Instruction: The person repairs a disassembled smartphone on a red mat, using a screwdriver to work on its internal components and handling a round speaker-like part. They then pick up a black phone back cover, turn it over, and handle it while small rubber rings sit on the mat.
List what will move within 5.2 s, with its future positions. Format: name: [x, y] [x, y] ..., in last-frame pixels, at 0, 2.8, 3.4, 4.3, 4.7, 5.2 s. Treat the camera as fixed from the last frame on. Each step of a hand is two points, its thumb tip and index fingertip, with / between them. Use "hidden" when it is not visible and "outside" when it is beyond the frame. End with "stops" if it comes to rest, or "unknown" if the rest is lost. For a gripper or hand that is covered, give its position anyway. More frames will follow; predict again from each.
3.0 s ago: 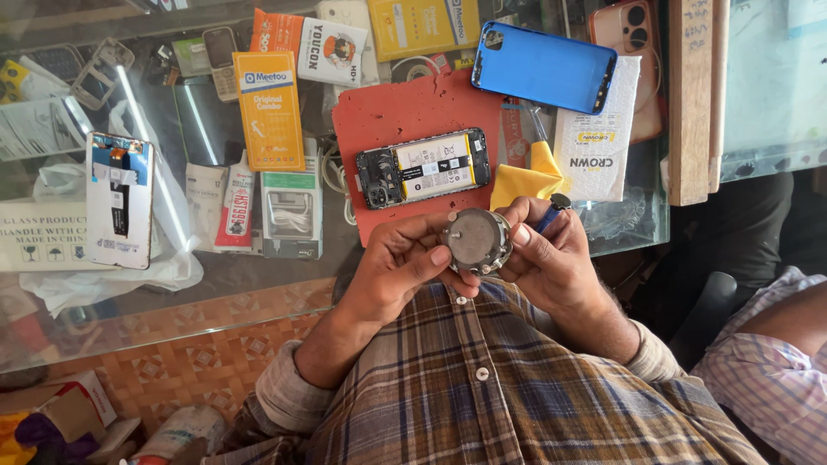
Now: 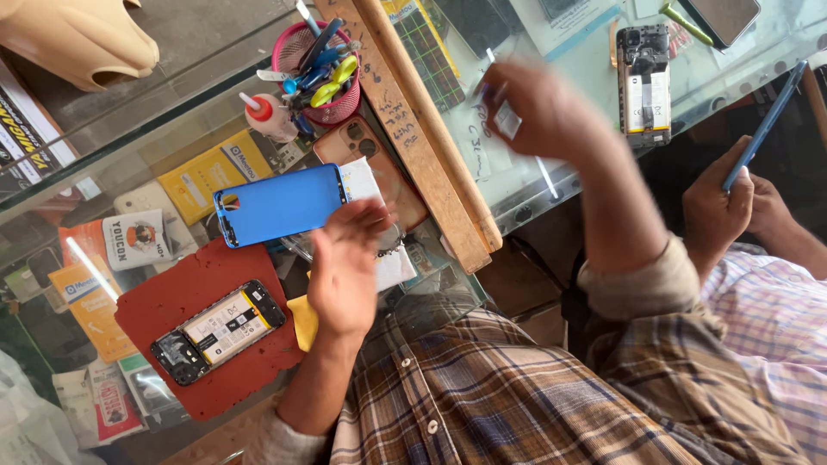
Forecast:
blue precision screwdriver: [486, 90] hidden [500, 83] [193, 310] [187, 303] [210, 317]
left hand: [321, 237]/[366, 207] [343, 155]/[394, 143] [185, 364]/[212, 365] [140, 325]/[142, 320] [125, 349]/[133, 320] [91, 359]/[87, 345]

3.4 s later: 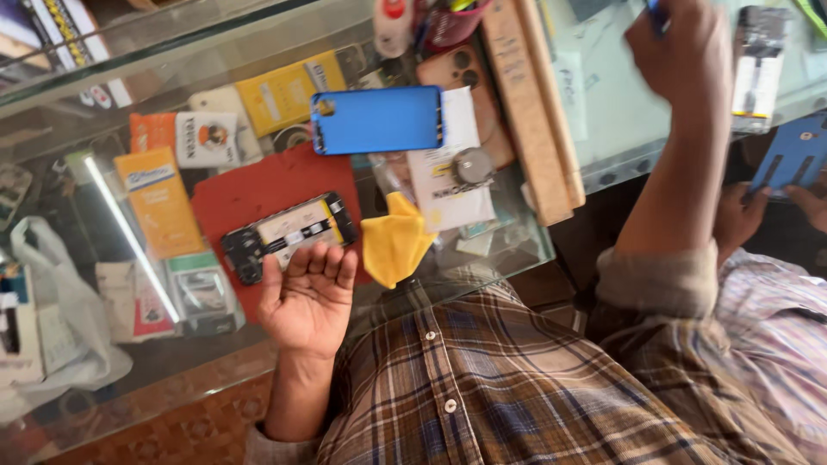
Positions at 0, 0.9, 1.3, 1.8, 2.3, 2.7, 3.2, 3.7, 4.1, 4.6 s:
blue precision screwdriver: [656, 13] [276, 206] [281, 192] [305, 208] [325, 216] [321, 224] [322, 221] [321, 222] [336, 217] [348, 239]
left hand: [266, 254]/[300, 256] [216, 214]/[219, 209] [207, 230]/[218, 203] [176, 230]/[176, 214] [171, 202]/[184, 220] [206, 206]/[202, 204] [230, 203]/[219, 208] [145, 220]/[131, 212] [203, 216]/[197, 217] [186, 234]/[179, 235]
right hand: [604, 43]/[615, 34] [294, 205]/[280, 197] [283, 199]/[283, 187] [308, 219]/[302, 202] [321, 230]/[325, 201] [319, 233]/[314, 209] [320, 230]/[318, 208] [317, 230]/[317, 206] [332, 222]/[330, 205] [335, 248]/[332, 228]

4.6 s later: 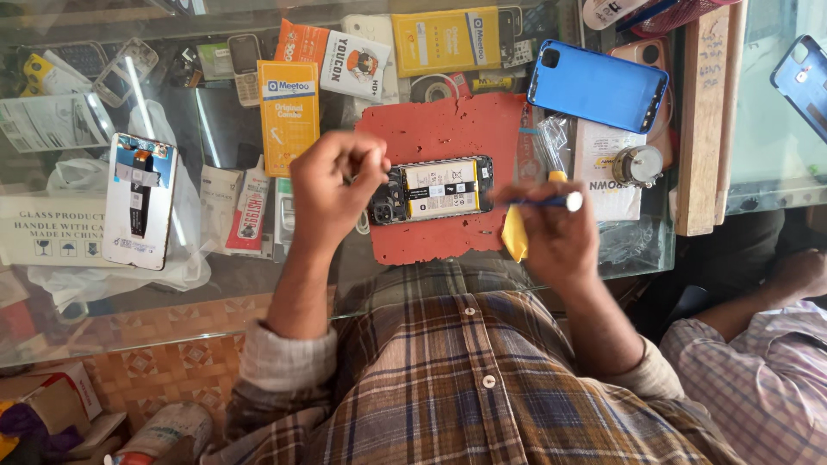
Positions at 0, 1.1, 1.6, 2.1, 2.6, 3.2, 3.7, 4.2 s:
blue precision screwdriver: [545, 200] [443, 254] [374, 192] [374, 203] [376, 205] [385, 213] [456, 184] [530, 155]
left hand: [375, 156]/[370, 154] [402, 247]/[369, 240] [350, 213]/[335, 192] [352, 225]/[339, 204] [362, 226]/[340, 203] [385, 226]/[337, 186] [386, 221]/[349, 186] [357, 156]/[353, 147]
right hand: [521, 206]/[536, 185] [431, 258]/[463, 256] [385, 198]/[385, 191] [386, 208]/[373, 197] [378, 210]/[377, 201] [371, 213]/[372, 196] [381, 234]/[366, 207] [498, 163]/[559, 154]

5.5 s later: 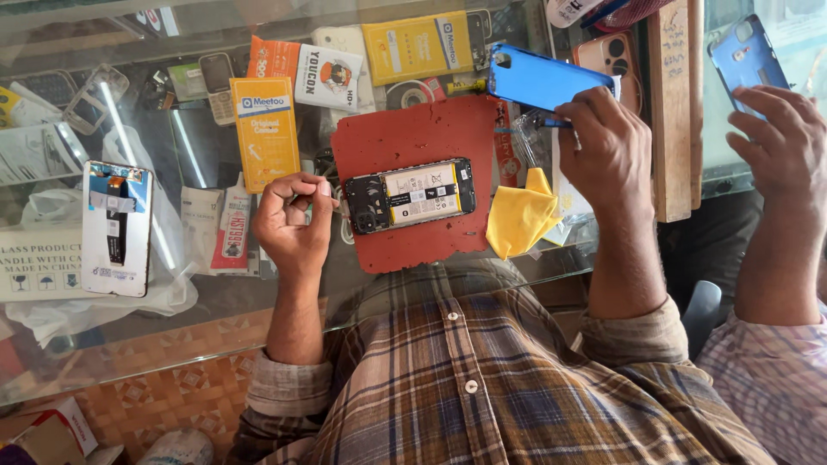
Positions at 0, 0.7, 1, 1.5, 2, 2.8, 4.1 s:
blue precision screwdriver: [556, 123] [569, 104] [575, 96] [597, 101] [553, 161] [481, 259] [409, 215]
blue phone back cover with black edges: [549, 81] [518, 118] [520, 124] [537, 96] [547, 85] stops
left hand: [325, 188]/[310, 188] [330, 187]/[317, 187] [329, 186]/[311, 183] [329, 188]/[305, 181] [367, 217]/[335, 194] [419, 249]/[378, 238] [387, 218]/[349, 199]
right hand: [567, 126]/[563, 117] [543, 125]/[547, 121] [554, 112]/[549, 110] [570, 106]/[574, 105] [543, 133]/[544, 118] [487, 265]/[475, 238] [406, 221]/[420, 206]

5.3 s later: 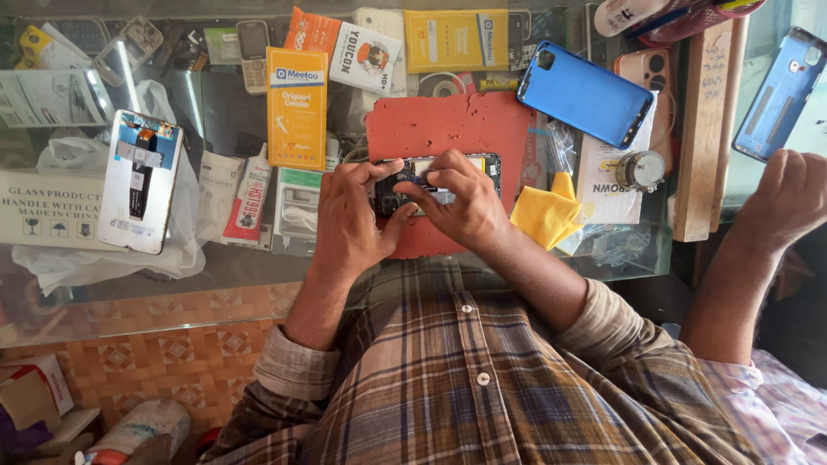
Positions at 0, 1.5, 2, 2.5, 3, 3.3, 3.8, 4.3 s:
blue precision screwdriver: hidden [445, 138] [437, 191] [436, 243] [462, 230] [463, 243] [455, 259] [427, 226]
left hand: [416, 206]/[385, 171] [377, 187]/[366, 179] [423, 218]/[416, 208] [406, 269]/[408, 254] [404, 256]/[401, 244] [407, 253]/[404, 244] [412, 259]/[406, 251] [393, 225]/[400, 211]
right hand: [407, 191]/[429, 174] [457, 143]/[464, 129] [432, 205]/[445, 204] [422, 254]/[435, 248] [454, 243]/[503, 207] [450, 254]/[503, 242] [442, 269]/[489, 265] [429, 228]/[421, 217]

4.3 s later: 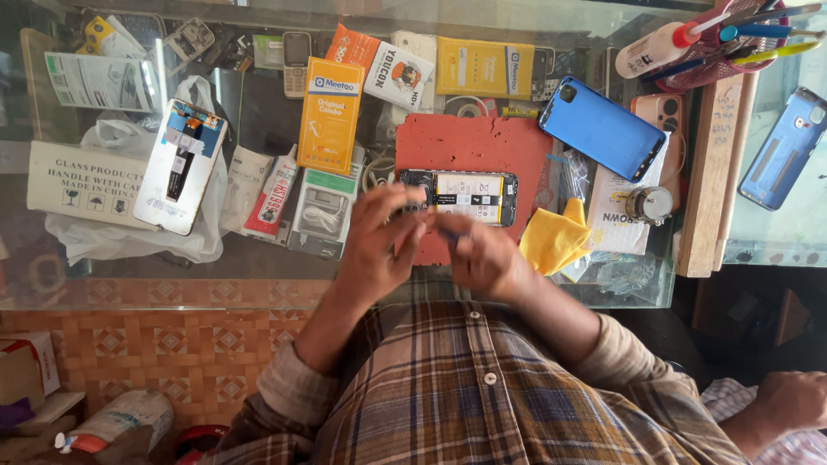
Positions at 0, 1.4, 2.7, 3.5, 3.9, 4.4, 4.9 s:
blue precision screwdriver: [446, 234] [455, 162] [483, 150] [477, 231] [478, 256] [468, 266] [437, 224]
left hand: [414, 230]/[423, 216] [400, 219]/[411, 195] [416, 217]/[409, 189] [418, 267]/[412, 260] [424, 264]/[396, 251] [426, 263]/[392, 251] [406, 236]/[382, 223]
right hand: [447, 237]/[442, 224] [437, 172]/[470, 146] [489, 159]/[496, 151] [468, 249]/[461, 237] [463, 266]/[520, 255] [452, 276]/[499, 274] [433, 235]/[445, 229]

